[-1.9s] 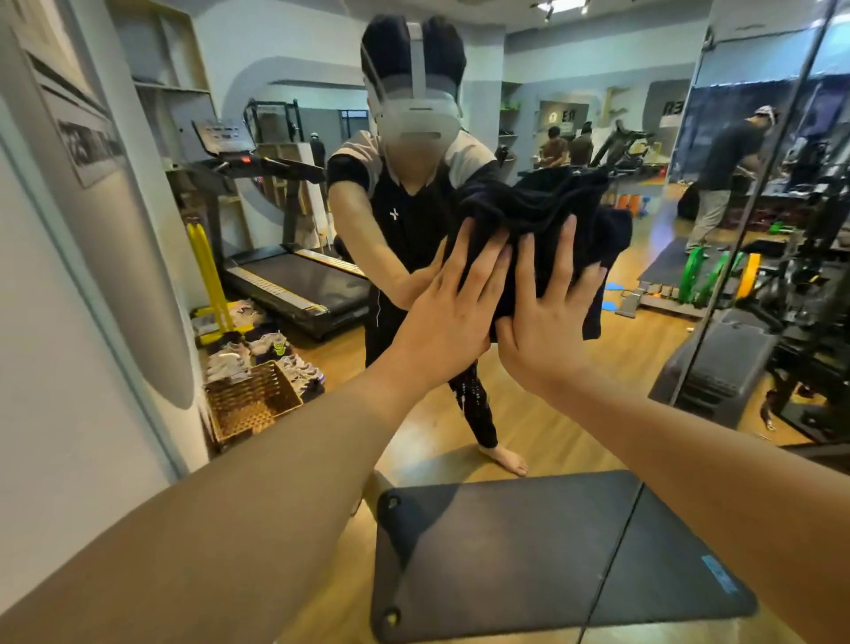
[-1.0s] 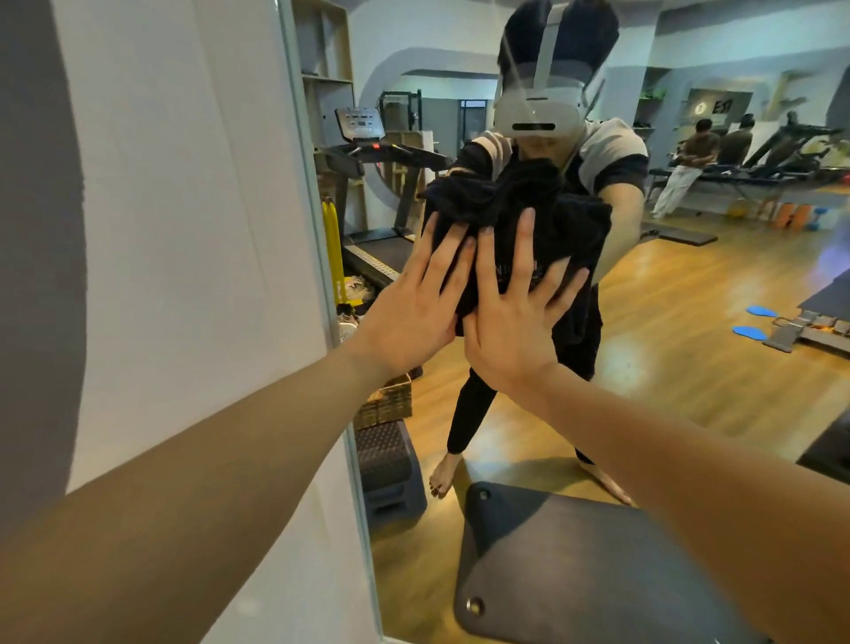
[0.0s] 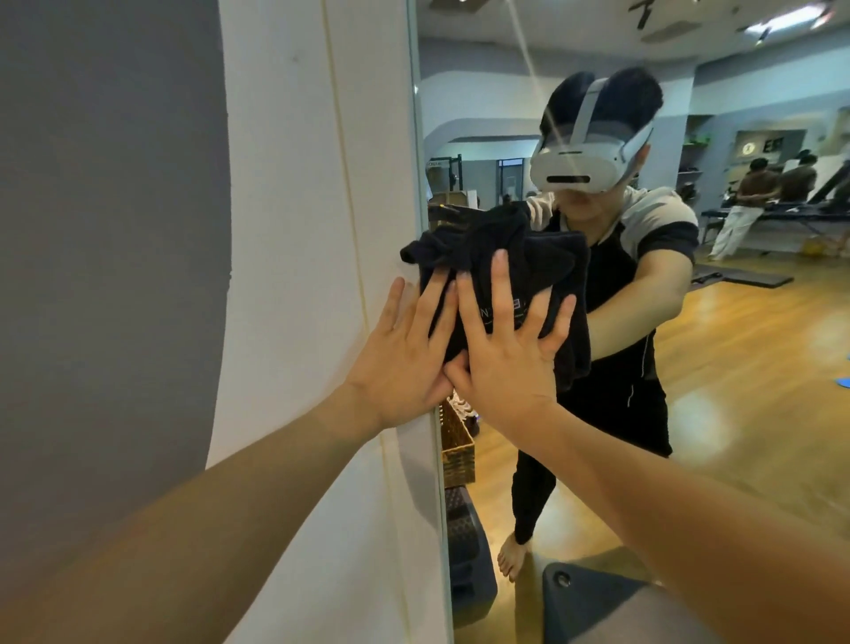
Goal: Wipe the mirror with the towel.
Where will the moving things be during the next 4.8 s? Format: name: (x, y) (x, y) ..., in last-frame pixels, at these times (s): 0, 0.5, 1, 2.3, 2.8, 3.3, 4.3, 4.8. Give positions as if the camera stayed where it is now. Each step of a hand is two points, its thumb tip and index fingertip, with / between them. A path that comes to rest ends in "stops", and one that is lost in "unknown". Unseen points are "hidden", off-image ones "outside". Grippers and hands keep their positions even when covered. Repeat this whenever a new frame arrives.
dark navy towel: (502, 289) (508, 110) (523, 262) outside (742, 251) (502, 308) outside outside
left hand: (464, 353)/(456, 283) (467, 204)/(451, 119) (484, 327)/(464, 252) outside (677, 301)/(676, 214) (469, 354)/(458, 291) outside outside
right hand: (451, 351)/(473, 272) (470, 187)/(478, 86) (490, 312)/(492, 236) outside (679, 292)/(711, 208) (469, 353)/(470, 293) outside outside

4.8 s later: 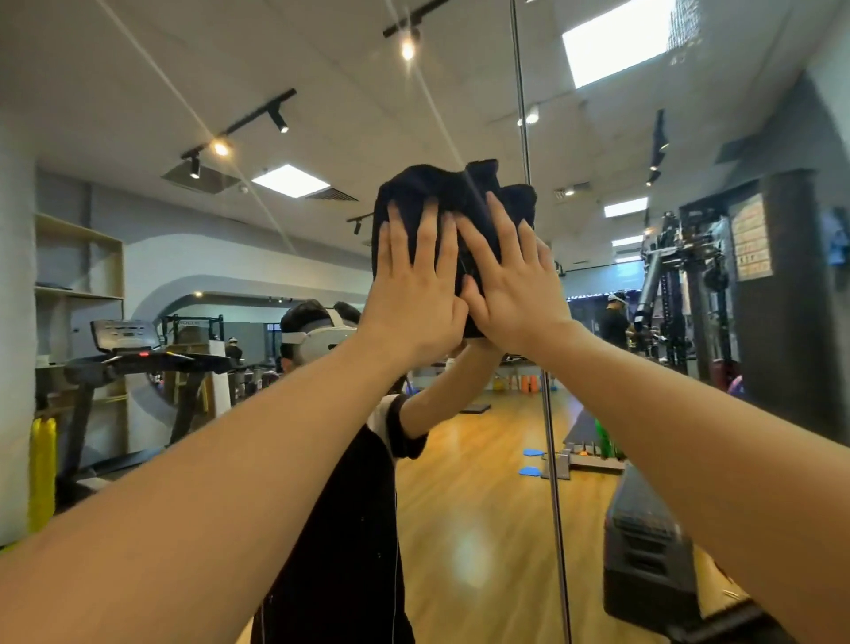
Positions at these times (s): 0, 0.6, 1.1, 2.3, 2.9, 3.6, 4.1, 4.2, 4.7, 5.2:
dark navy towel: (454, 239) (523, 358) (510, 446) (42, 557) outside outside (313, 540) (293, 459) (92, 493) outside
left hand: (461, 285)/(440, 211) (527, 404)/(512, 335) (492, 508)/(484, 431) outside outside outside (292, 614)/(275, 526) (269, 534)/(249, 450) (46, 586)/(16, 495) outside
right hand: (465, 273)/(464, 215) (527, 398)/(533, 339) (495, 505)/(505, 436) outside outside outside (313, 599)/(306, 528) (293, 524)/(290, 454) (70, 594)/(68, 505) outside

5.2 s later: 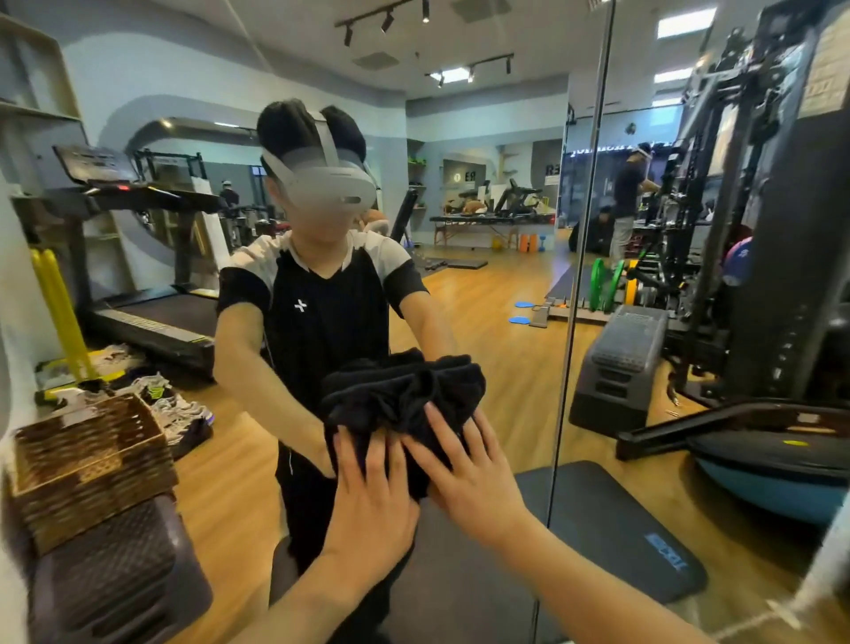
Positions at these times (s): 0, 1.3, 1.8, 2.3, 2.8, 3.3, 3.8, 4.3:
dark navy towel: (402, 414) (555, 395) (511, 426) (315, 459) (68, 530) outside (19, 626) (134, 611)
left hand: (403, 491)/(386, 429) (549, 443)/(542, 390) (469, 473)/(480, 421) (248, 528)/(255, 465) outside outside outside outside/(108, 643)
right hand: (422, 458)/(404, 421) (553, 448)/(555, 401) (517, 488)/(500, 429) (304, 555)/(278, 476) outside/(14, 547) outside outside outside

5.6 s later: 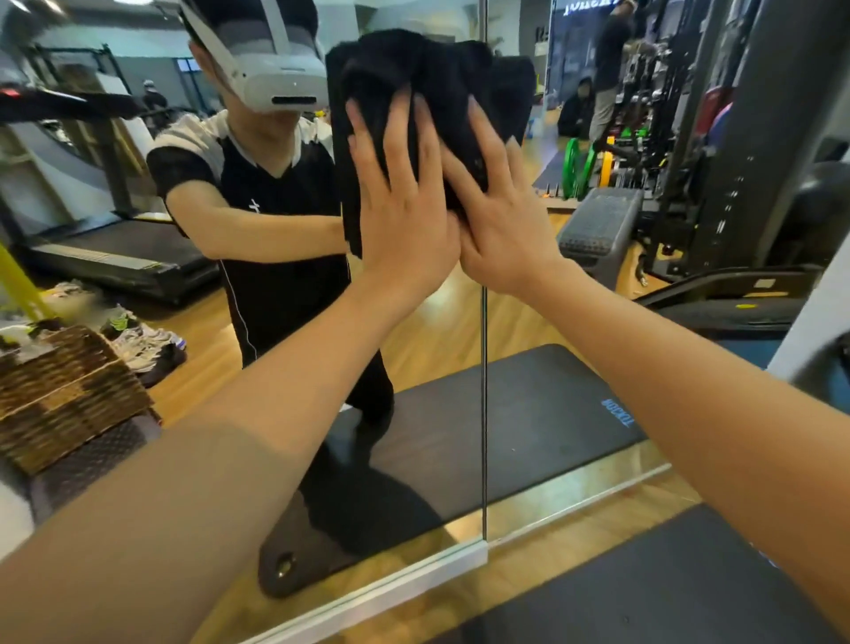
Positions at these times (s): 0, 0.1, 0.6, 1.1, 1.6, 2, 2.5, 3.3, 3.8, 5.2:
dark navy towel: (428, 126) (437, 158) (447, 411) (348, 461) (109, 555) (47, 591) (91, 622) (352, 503) (461, 453) (381, 529)
left hand: (434, 177)/(406, 101) (440, 225)/(423, 160) (436, 453)/(433, 408) (295, 529)/(302, 481) outside/(57, 589) outside/(5, 627) outside/(76, 641) (370, 581)/(351, 534) (468, 527)/(455, 479) (348, 613)/(348, 559)
right hand: (446, 198)/(440, 131) (450, 243)/(452, 187) (464, 471)/(450, 423) (352, 540)/(323, 485) outside/(81, 597) outside/(21, 640) outside (399, 548)/(370, 522) (498, 488)/(471, 471) (376, 593)/(359, 550)

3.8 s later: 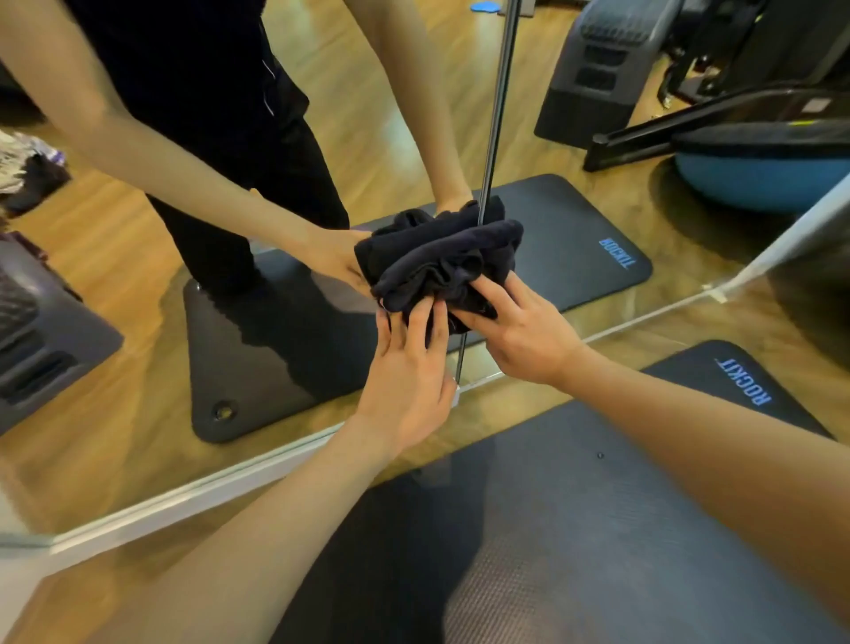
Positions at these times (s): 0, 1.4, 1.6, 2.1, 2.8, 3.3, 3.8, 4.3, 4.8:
dark navy towel: (442, 268) (326, 371) (239, 396) outside (57, 516) (80, 515) (255, 451) (382, 408) (435, 378)
left hand: (448, 366)/(430, 305) (287, 464)/(283, 406) (220, 497)/(206, 438) outside (68, 591)/(43, 543) (119, 581)/(93, 530) (272, 514)/(252, 473) (392, 465)/(385, 423) (460, 435)/(440, 391)
right hand: (492, 316)/(454, 294) (323, 443)/(296, 395) (248, 474)/(213, 428) (12, 561)/outside (109, 575)/(40, 551) (151, 566)/(93, 539) (317, 508)/(265, 471) (437, 457)/(398, 420) (487, 419)/(447, 382)

